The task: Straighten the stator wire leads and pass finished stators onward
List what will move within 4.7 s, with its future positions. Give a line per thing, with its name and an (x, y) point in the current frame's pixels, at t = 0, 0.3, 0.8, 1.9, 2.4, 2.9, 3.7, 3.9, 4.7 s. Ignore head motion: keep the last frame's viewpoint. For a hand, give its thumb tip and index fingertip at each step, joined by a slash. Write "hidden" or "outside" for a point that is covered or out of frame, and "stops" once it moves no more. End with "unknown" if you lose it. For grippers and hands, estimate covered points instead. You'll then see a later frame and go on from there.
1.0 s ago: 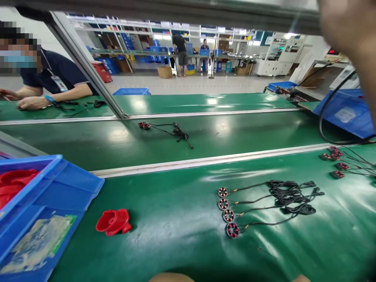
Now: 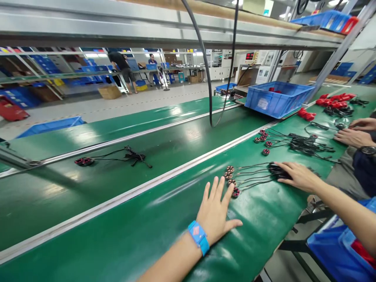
bunch of four stators with black cables: (258, 175) (284, 161) (279, 154) hidden hidden hidden hidden hidden hidden
pair of stators with black cables: (110, 158) (110, 158) (110, 158) (137, 146) (147, 145) (175, 156) (185, 153) (185, 161) (187, 189)
left hand: (240, 224)/(233, 184) (230, 260)/(227, 212) (236, 278)/(228, 227) outside/(144, 235) unknown
right hand: (278, 179)/(274, 163) (289, 169)/(294, 152) (248, 144)/(261, 137) (152, 147)/(155, 143) (162, 145)/(166, 141) (188, 162)/(196, 154) (175, 162)/(183, 151) unknown

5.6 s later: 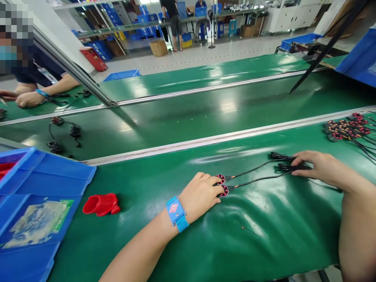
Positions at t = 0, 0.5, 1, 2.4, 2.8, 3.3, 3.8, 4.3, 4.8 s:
pair of stators with black cables: (250, 176) (249, 178) (245, 177) (246, 178) (241, 180) (242, 181) (239, 184) (236, 183) (236, 184)
left hand: (219, 200)/(223, 194) (219, 197)/(220, 191) (219, 198)/(217, 197) (231, 200)/(226, 183) (223, 205)/(225, 186) (227, 191)/(227, 191) (218, 183)/(217, 169) (219, 182)/(222, 169) (219, 189)/(221, 179)
right hand: (294, 172)/(293, 167) (293, 164)/(292, 158) (238, 176)/(237, 178) (234, 180)/(234, 187) (235, 193)/(228, 186) (235, 192)/(228, 184) (237, 168)/(233, 167) (227, 171)/(227, 178) (229, 175)/(223, 170)

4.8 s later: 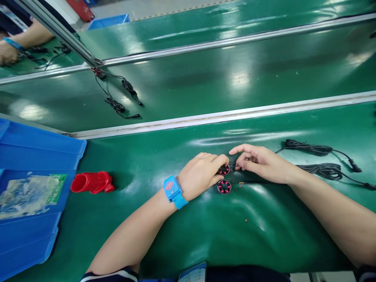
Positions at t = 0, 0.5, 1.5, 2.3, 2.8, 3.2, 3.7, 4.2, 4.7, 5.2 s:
pair of stators with black cables: (244, 175) (244, 175) (250, 172) (250, 173) (249, 174) (248, 174) (253, 174) stops
pair of stators with black cables: (115, 89) (115, 89) (115, 89) (115, 89) (115, 89) (115, 89) (115, 89) (161, 72) (161, 68) hidden
left hand: (223, 177)/(226, 167) (224, 174)/(224, 173) (222, 188)/(222, 186) (238, 188)/(229, 190) (235, 185)/(229, 187) (222, 185)/(220, 181) (223, 193)/(223, 186) (225, 199)/(224, 195) (224, 204)/(223, 199) (216, 134)/(212, 116)
right hand: (237, 163)/(230, 156) (236, 165)/(232, 154) (249, 152)/(244, 150) (247, 183)/(248, 183) (247, 184)/(248, 184) (247, 183)/(244, 177) (237, 137)/(237, 135) (189, 95)/(193, 86) (205, 89)/(206, 82) (300, 130)/(304, 123)

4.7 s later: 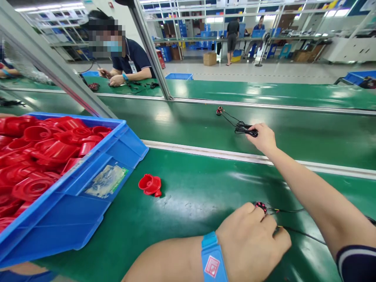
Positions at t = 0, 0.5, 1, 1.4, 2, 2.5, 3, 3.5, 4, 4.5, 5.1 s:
pair of stators with black cables: (233, 121) (324, 165) (326, 163) (322, 189) (314, 192) (299, 185) (299, 187) (303, 187) (296, 188) (294, 186) (298, 188)
left hand: (277, 240)/(277, 234) (256, 172)/(254, 157) (271, 151)/(268, 143) (256, 182)/(252, 170) (252, 199)/(253, 195) (249, 198)/(257, 183) (252, 203)/(257, 193) (260, 220)/(257, 214) (248, 184)/(250, 178) (250, 183)/(253, 176) (257, 190)/(254, 187)
right hand: (249, 135)/(250, 131) (341, 191)/(343, 186) (356, 192)/(355, 188) (343, 199)/(339, 194) (285, 201)/(279, 190) (263, 194)/(264, 196) (271, 192)/(260, 182) (272, 195)/(261, 182) (280, 176)/(271, 171) (260, 180)/(257, 181) (266, 178)/(257, 171)

